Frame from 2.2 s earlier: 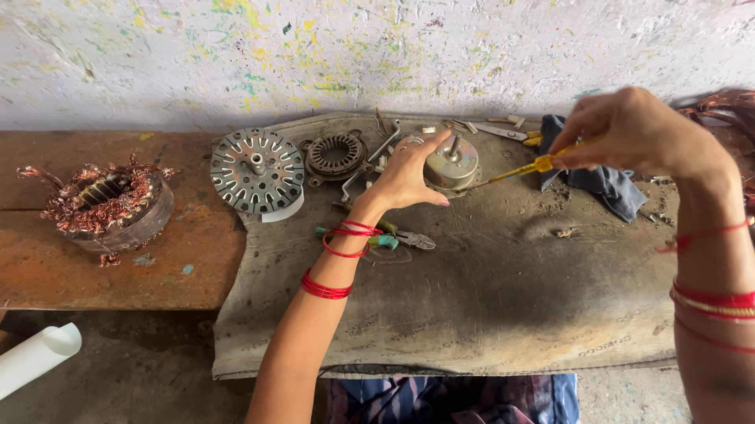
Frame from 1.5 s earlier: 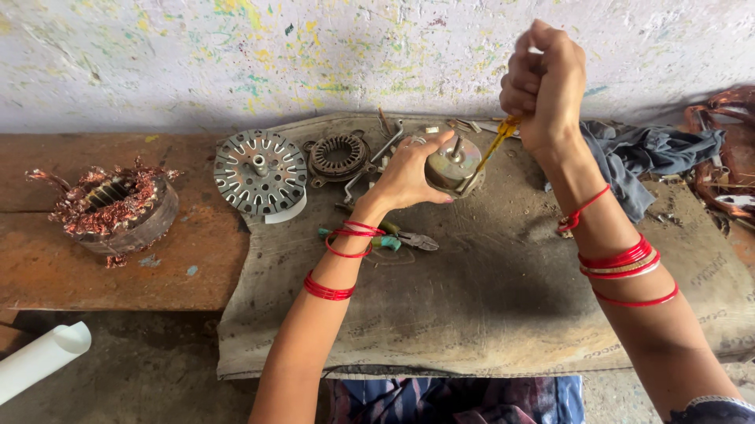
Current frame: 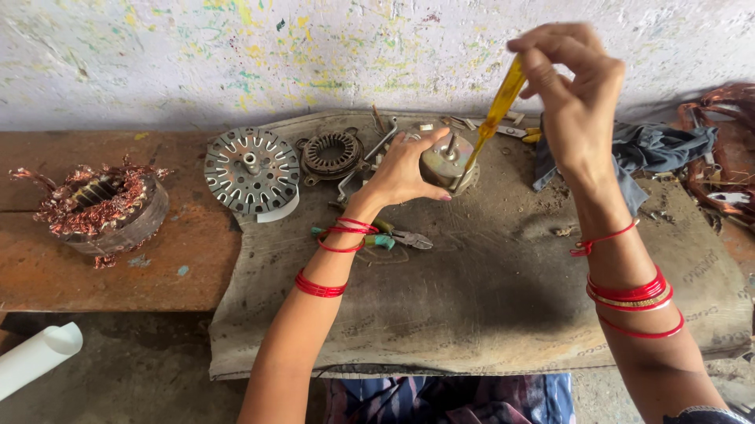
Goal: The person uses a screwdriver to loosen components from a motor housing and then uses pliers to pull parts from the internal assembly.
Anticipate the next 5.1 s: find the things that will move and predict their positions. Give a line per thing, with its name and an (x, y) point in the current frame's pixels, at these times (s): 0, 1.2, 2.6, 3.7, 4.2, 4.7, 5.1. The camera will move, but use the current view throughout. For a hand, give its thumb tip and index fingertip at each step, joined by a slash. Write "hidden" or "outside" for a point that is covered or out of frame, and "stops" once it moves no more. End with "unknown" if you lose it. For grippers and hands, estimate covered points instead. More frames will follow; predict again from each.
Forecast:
yellow-handled screwdriver: (491, 122) (490, 112) (482, 105) (480, 109) (480, 110) (485, 107) (488, 115)
left hand: (448, 200)/(447, 127) (448, 199)/(449, 127) (479, 161)/(469, 158) (482, 163)/(466, 161) (482, 167)/(467, 164) (477, 174)/(471, 167) (480, 182)/(471, 172)
right hand: (525, 51)/(516, 47) (508, 51)/(510, 25) (472, 85)/(485, 39) (470, 79)/(470, 61) (482, 86)/(487, 44) (488, 78)/(502, 32) (495, 66)/(495, 49)

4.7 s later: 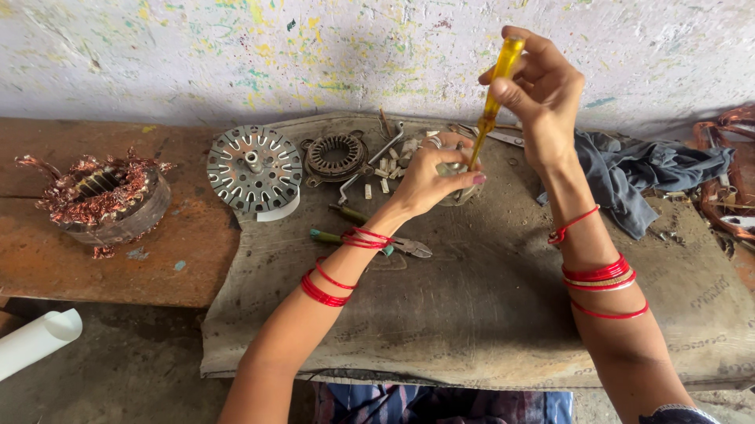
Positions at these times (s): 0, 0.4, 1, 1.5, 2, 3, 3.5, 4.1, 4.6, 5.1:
yellow-handled screwdriver: (488, 117) (492, 125) (551, 115) (550, 116) (546, 118) (532, 122) (525, 119) (544, 102) (541, 105) (526, 105)
left hand: (479, 184)/(474, 176) (482, 192)/(474, 181) (460, 215)/(464, 199) (484, 220)/(471, 218) (474, 230)/(466, 223) (469, 195)/(477, 119) (455, 193)/(469, 120) (463, 197)/(457, 138) stops
right hand: (491, 87)/(508, 41) (500, 75)/(501, 58) (560, 46)/(551, 34) (556, 47)/(546, 36) (554, 50)/(543, 39) (529, 58)/(519, 52) (547, 44)/(537, 39) (601, 32)/(585, 25) (595, 32)/(583, 23) (557, 52)/(560, 27)

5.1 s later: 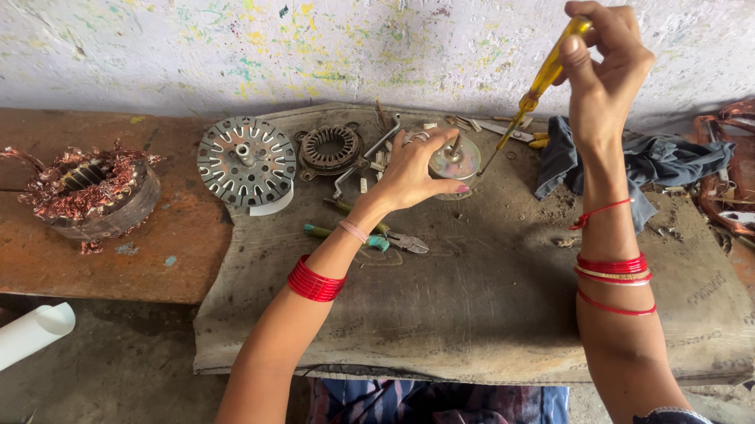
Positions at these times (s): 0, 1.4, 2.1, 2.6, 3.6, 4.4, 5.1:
right hand: (566, 43)/(569, 16) (546, 38)/(560, 15) (539, 45)/(560, 22) (541, 34)/(560, 8) (545, 35)/(557, 8) (541, 39)/(554, 13) (563, 39)/(566, 11)

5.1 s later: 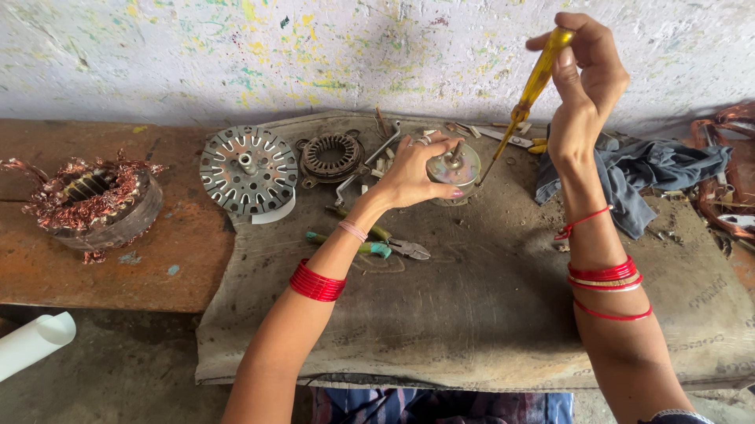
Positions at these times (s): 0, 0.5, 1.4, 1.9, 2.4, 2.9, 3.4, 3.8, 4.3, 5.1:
yellow-handled screwdriver: (524, 107) (580, 95) (575, 101) (573, 101) (564, 104) stops
left hand: (456, 198)/(458, 144) (490, 194)/(489, 149) (494, 182)/(481, 177) (495, 187)/(499, 160) (465, 201)/(437, 123) (474, 195)/(437, 120) (469, 199)/(435, 115) (466, 183)/(443, 117) (460, 158)/(438, 115) (457, 194)/(446, 115)
right hand: (559, 49)/(560, 22) (648, 29)/(650, 6) (638, 31)/(633, 19) (631, 35)/(627, 20) (619, 35)/(618, 21) (615, 37)/(615, 21) (607, 41)/(610, 23) (607, 42)/(611, 25) (613, 39)/(616, 21) (614, 36)/(618, 20)

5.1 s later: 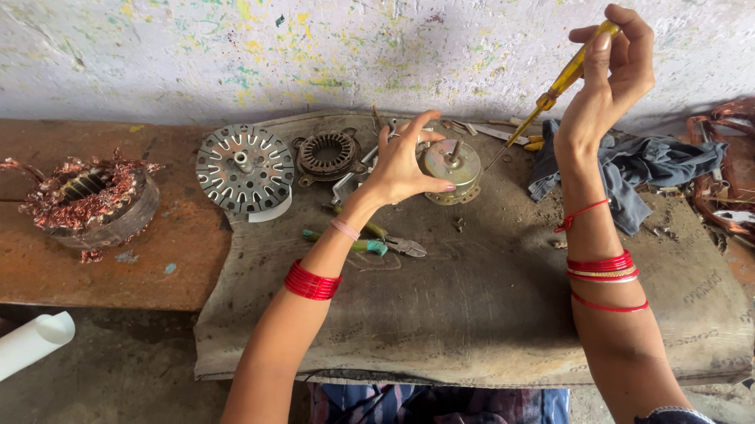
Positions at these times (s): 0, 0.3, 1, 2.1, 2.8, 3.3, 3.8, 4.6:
round metal motor housing with shaft: (451, 170) (446, 171) (453, 173) (440, 173) (435, 166) (433, 165) (443, 162) (446, 161)
left hand: (451, 191)/(438, 112) (461, 198)/(432, 117) (462, 222)/(471, 130) (442, 151)/(425, 140) (429, 140)/(430, 125) (388, 108)/(414, 113) (433, 172)/(431, 118) (447, 172)/(432, 129)

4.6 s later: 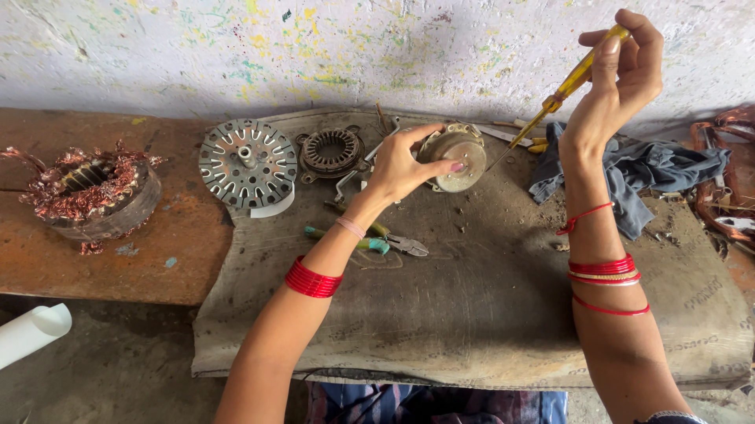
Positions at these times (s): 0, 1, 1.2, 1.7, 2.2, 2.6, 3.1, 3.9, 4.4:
yellow-handled screwdriver: (556, 99) (564, 98) (541, 102) (528, 105) (527, 105) (527, 106) (508, 109) (495, 103) (489, 105)
round metal motor housing with shaft: (453, 159) (438, 138) (438, 136) (439, 136) (440, 137) (439, 137) (444, 140) stops
left hand: (454, 171)/(440, 127) (420, 116)/(394, 126) (419, 115)/(394, 127) (420, 114)/(396, 127) (420, 116)/(397, 128) (420, 114)/(395, 128) (428, 117)/(403, 128) stops
right hand: (612, 38)/(616, 19) (652, 45)/(666, 22) (618, 47)/(632, 20) (599, 57)/(615, 30) (595, 59)/(611, 31) (597, 59)/(612, 31) (534, 66)/(556, 33) (521, 57)/(546, 14) (505, 50)/(523, 14)

